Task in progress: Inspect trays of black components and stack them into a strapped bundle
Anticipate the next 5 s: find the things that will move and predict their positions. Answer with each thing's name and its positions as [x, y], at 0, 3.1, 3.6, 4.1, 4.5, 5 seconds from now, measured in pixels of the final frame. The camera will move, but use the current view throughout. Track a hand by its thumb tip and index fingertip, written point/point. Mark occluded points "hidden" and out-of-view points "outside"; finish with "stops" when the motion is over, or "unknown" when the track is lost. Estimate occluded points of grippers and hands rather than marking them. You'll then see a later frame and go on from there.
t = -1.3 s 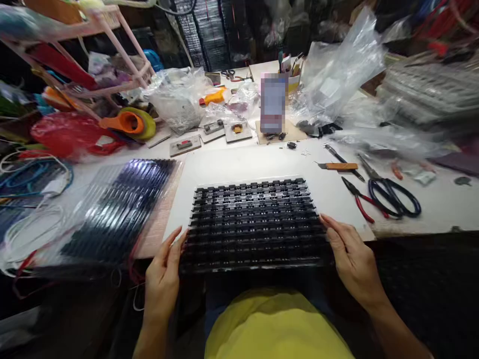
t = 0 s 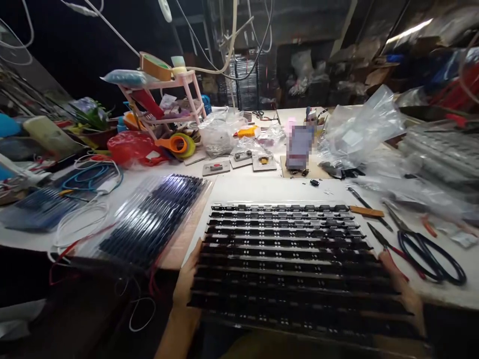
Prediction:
tray of black components: [288, 264] [280, 252] [276, 246] stops
clear ribbed plastic tray: [288, 267] [280, 254] [276, 248] stops
left hand: [202, 246]/[212, 236] [221, 234]/[221, 218] [222, 236]/[217, 220] unknown
right hand: [369, 261]/[368, 257] [344, 261]/[348, 244] [339, 231]/[325, 227] [341, 233]/[328, 227] [336, 233]/[331, 229] [337, 229]/[321, 223]

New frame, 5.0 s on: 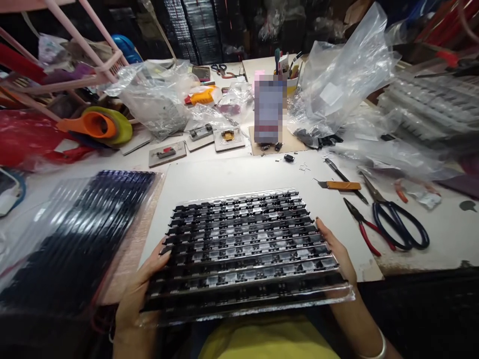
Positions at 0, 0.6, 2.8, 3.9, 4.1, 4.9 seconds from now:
tray of black components: [243, 251] [239, 240] [233, 235] [238, 226] [243, 230] [237, 233]
clear ribbed plastic tray: [243, 254] [239, 243] [233, 237] [238, 229] [243, 233] [237, 236]
left hand: [168, 257]/[169, 231] [161, 258]/[161, 233] [163, 253]/[162, 235] [167, 257]/[166, 232] [167, 261]/[168, 233] [155, 273]/[158, 247]
right hand: [312, 221]/[294, 216] [306, 224]/[291, 219] [315, 222]/[301, 214] [313, 226]/[299, 217] [315, 231]/[306, 218] [317, 241]/[308, 223]

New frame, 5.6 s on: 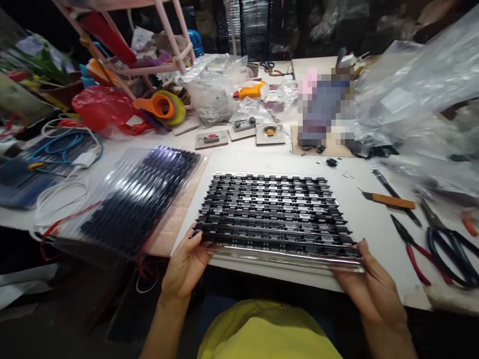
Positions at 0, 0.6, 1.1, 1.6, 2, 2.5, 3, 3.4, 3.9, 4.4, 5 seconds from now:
left hand: [203, 231]/[202, 213] [199, 231]/[196, 211] [192, 229]/[196, 212] [192, 231]/[203, 216] [193, 231]/[205, 225] [191, 234]/[208, 232] [188, 232]/[203, 234] [187, 229]/[203, 225] [186, 228]/[203, 217] [185, 228]/[204, 214] [187, 227]/[202, 228]
right hand: [357, 237]/[346, 227] [368, 237]/[347, 226] [367, 242]/[351, 226] [371, 242]/[354, 233] [368, 243]/[356, 239] [372, 243]/[349, 233] [369, 243]/[343, 248] [380, 245]/[349, 248] [389, 247]/[352, 244] [391, 246]/[356, 249] [386, 246]/[348, 245]

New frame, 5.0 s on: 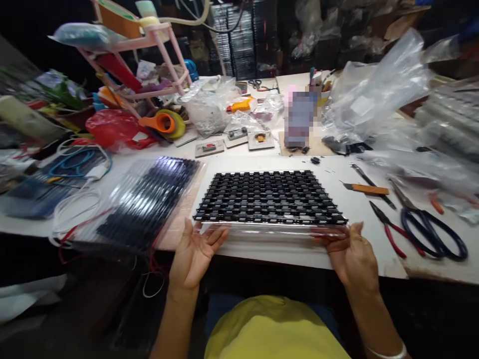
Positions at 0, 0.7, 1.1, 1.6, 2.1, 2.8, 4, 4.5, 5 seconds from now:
tray of black components: [266, 198] [270, 203] [257, 220] [249, 225] [259, 218] [268, 215] [257, 218] [262, 199] [259, 212]
clear ribbed plastic tray: [266, 201] [270, 206] [257, 223] [249, 228] [259, 221] [268, 218] [257, 220] [262, 201] [259, 215]
left hand: [191, 220]/[204, 219] [189, 220]/[202, 218] [185, 229]/[189, 214] [205, 233]/[199, 214] [250, 186]/[253, 170] [203, 205]/[202, 193] unknown
right hand: [355, 221]/[328, 226] [350, 231]/[324, 238] [277, 301]/[267, 314] [301, 225]/[292, 217] [263, 317]/[242, 290] [323, 208]/[319, 197] [340, 203]/[329, 195] [339, 211]/[330, 200] [341, 230]/[334, 220]

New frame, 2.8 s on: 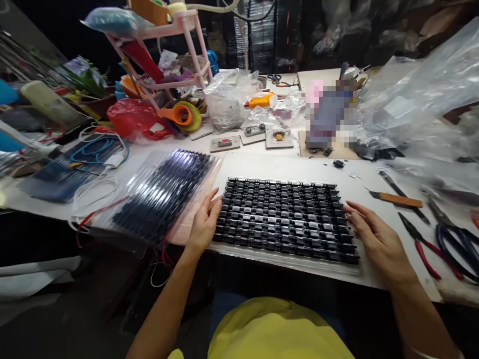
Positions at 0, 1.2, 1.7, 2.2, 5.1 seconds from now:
tray of black components: [284, 217] [274, 219] [280, 200] [276, 214] [289, 218]
clear ribbed plastic tray: [157, 194] [157, 194] [157, 194] [157, 194] [194, 227]
clear ribbed plastic tray: [284, 220] [274, 222] [280, 202] [276, 217] [289, 221]
right hand: [350, 216]/[344, 203] [371, 212]/[357, 202] [370, 221]/[358, 208] [370, 242]/[361, 230] [306, 240]/[294, 224]

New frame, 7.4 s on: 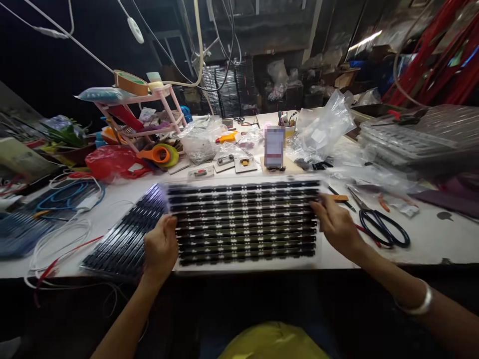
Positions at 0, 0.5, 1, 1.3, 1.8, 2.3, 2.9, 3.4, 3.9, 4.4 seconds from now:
tray of black components: [245, 221] [250, 232] [250, 226] [249, 229] [256, 231] [253, 230] stops
clear ribbed plastic tray: [245, 221] [250, 235] [252, 230] [252, 233] [258, 234] [252, 232] stops
clear ribbed plastic tray: [245, 221] [250, 230] [249, 224] [247, 227] [252, 229] [249, 227] [261, 221] [310, 150] [318, 156] [307, 153]
left hand: [172, 219]/[178, 222] [201, 234]/[198, 221] [200, 232]/[200, 218] [191, 240]/[196, 227] [193, 247]/[200, 233] [193, 246]/[200, 233] [191, 243]/[197, 232] [183, 228]/[189, 224] [207, 206]/[209, 205] [209, 203]/[210, 205]
right hand: [314, 203]/[308, 205] [296, 219]/[298, 210] [273, 253]/[268, 219] [286, 225]/[283, 207] [297, 212]/[295, 205] [297, 205]/[295, 199] [294, 207]/[298, 188] [333, 197]/[326, 192] [339, 202]/[334, 198] [341, 203]/[337, 196]

